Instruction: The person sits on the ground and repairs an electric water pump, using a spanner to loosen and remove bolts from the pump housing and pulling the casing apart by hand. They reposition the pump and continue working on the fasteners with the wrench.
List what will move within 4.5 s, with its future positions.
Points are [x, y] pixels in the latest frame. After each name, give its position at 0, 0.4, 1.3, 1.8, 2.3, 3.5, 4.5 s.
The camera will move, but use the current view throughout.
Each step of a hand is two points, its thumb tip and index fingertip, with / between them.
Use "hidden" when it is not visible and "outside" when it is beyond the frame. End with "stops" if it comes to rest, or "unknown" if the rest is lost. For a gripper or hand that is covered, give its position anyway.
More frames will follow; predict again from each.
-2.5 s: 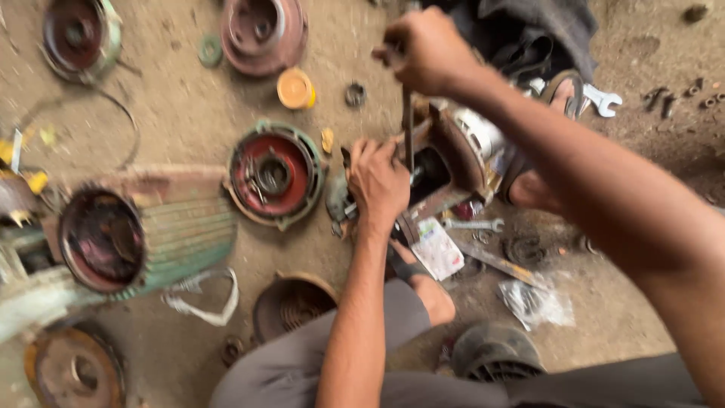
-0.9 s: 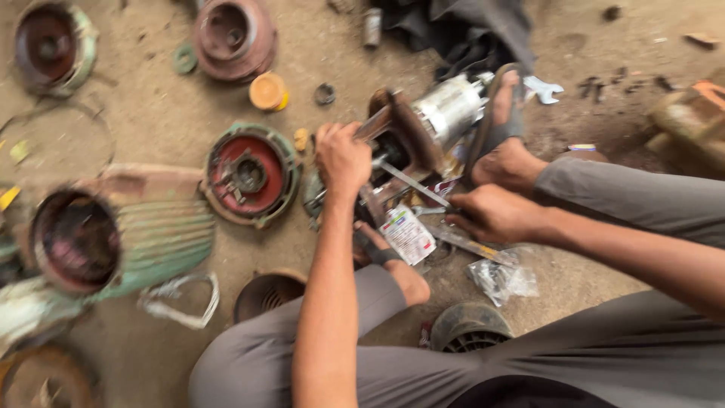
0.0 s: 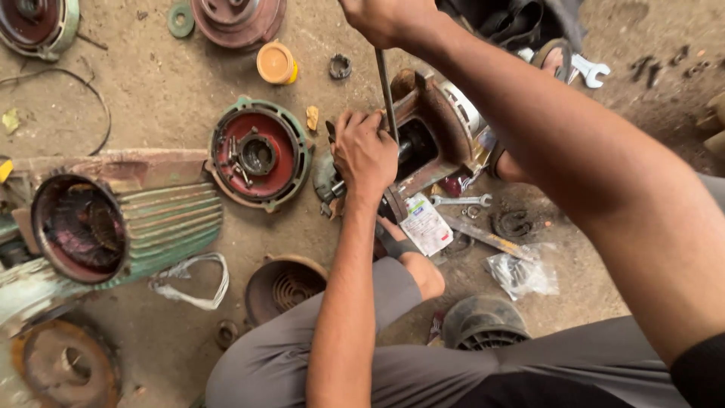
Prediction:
long metal spanner: [441, 105] [437, 72] [447, 180] [453, 165] [387, 66] [440, 180] [385, 72]
water pump with rusty housing and silver rotor: [436, 134] [443, 115] [439, 119] [434, 115] [436, 124] [435, 115] [434, 130]
left hand: [378, 131]/[380, 112] [391, 116]/[393, 101] [381, 114]/[385, 97] [375, 117]/[380, 95] [382, 126]/[387, 108] [372, 123]/[376, 102] [379, 127]/[386, 109]

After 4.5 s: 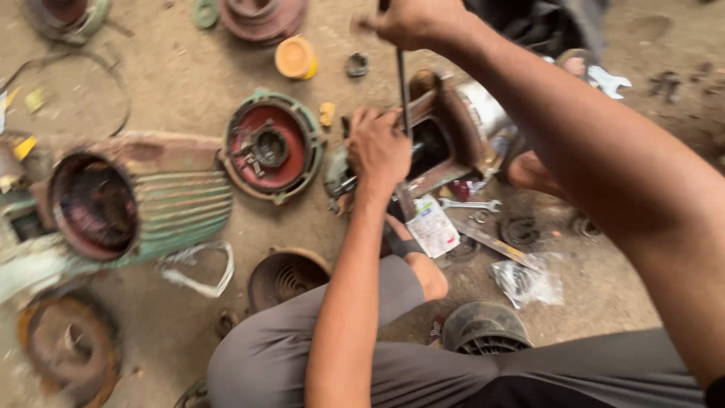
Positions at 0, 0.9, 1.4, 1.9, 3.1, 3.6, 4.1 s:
long metal spanner: [402, 74] [449, 185] [455, 174] [395, 84] [452, 181] [450, 177] [400, 76]
water pump with rusty housing and silver rotor: [447, 134] [447, 120] [450, 121] [445, 135] [445, 116] [447, 119] [446, 134]
right hand: [359, 22]/[386, 14] [472, 221]/[480, 205] [468, 189]/[461, 169] [371, 25]/[386, 32] [471, 218]/[475, 205] [465, 192]/[470, 158] outside

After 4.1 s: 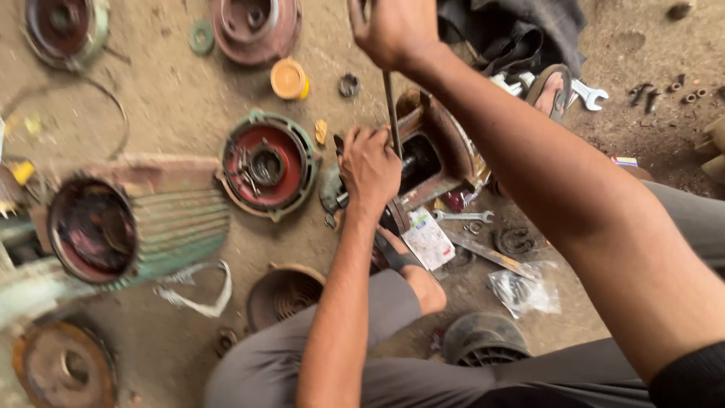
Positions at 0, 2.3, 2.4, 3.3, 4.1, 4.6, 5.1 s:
long metal spanner: [390, 96] hidden [383, 102] [447, 188] [443, 198] [444, 178] [431, 134]
water pump with rusty housing and silver rotor: [436, 150] [431, 152] [434, 151] [437, 132] [436, 129] [436, 137] [434, 154]
left hand: [385, 148]/[389, 129] [375, 147]/[380, 129] [377, 148]/[382, 130] [379, 130]/[382, 116] [380, 125]/[382, 110] [382, 145]/[388, 126] [380, 151]/[387, 130]

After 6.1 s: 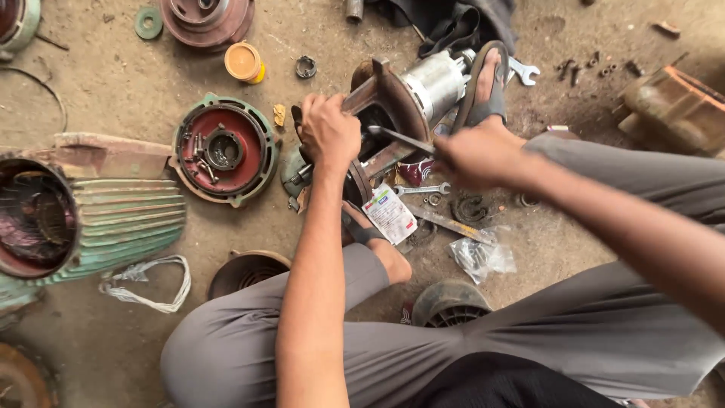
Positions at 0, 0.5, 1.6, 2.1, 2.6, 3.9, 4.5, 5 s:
long metal spanner: [413, 143] [393, 170] [331, 63] [396, 95] [399, 158] [400, 163] [396, 167] [398, 144]
water pump with rusty housing and silver rotor: [395, 110] [388, 114] [386, 124] [394, 120] [386, 113] [386, 112] [385, 114] [382, 121]
right hand: [437, 167]/[447, 158] [418, 205]/[420, 188] outside [406, 76]/[406, 66] [420, 184]/[427, 181] [419, 194]/[423, 190] [411, 199]/[416, 184] [394, 114]/[398, 114]

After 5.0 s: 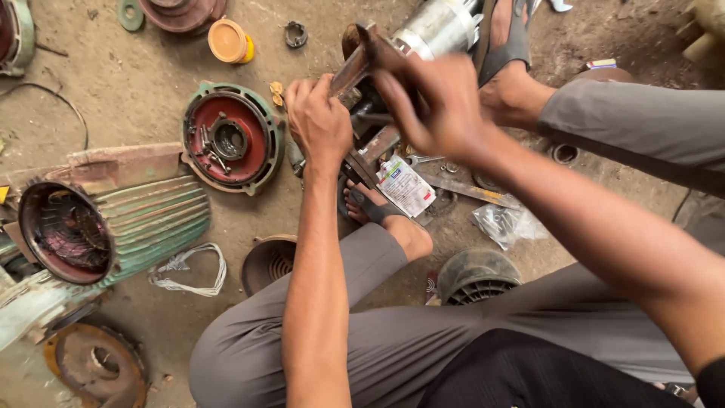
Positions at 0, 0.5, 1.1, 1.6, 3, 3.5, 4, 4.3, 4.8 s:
long metal spanner: [391, 120] [403, 98] [412, 80] [400, 139] hidden [424, 83] [403, 140] [395, 148] [384, 94]
water pump with rusty housing and silver rotor: [383, 82] [390, 86] [392, 80] [386, 78] [387, 90] [395, 75] [389, 72] [389, 78] [387, 105]
left hand: [327, 98]/[329, 74] [338, 92]/[332, 71] [335, 87]/[335, 67] [324, 84]/[326, 71] [330, 88]/[329, 75] [333, 76]/[332, 67] [326, 73]/[327, 63] [323, 78]/[324, 67] [332, 107]/[330, 92]

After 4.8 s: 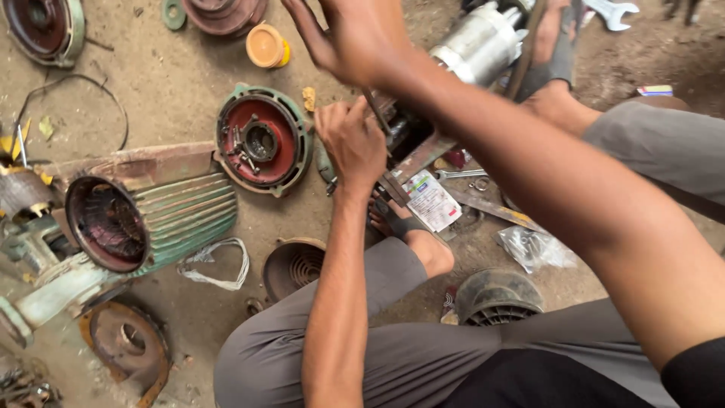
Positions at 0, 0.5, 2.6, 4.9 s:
long metal spanner: [419, 109] [412, 60] hidden [354, 47]
water pump with rusty housing and silver rotor: [421, 119] [430, 98] [418, 115] [424, 106]
left hand: [365, 119]/[364, 103] [367, 107]/[369, 89] [357, 128]/[358, 101] [370, 98]/[367, 90]

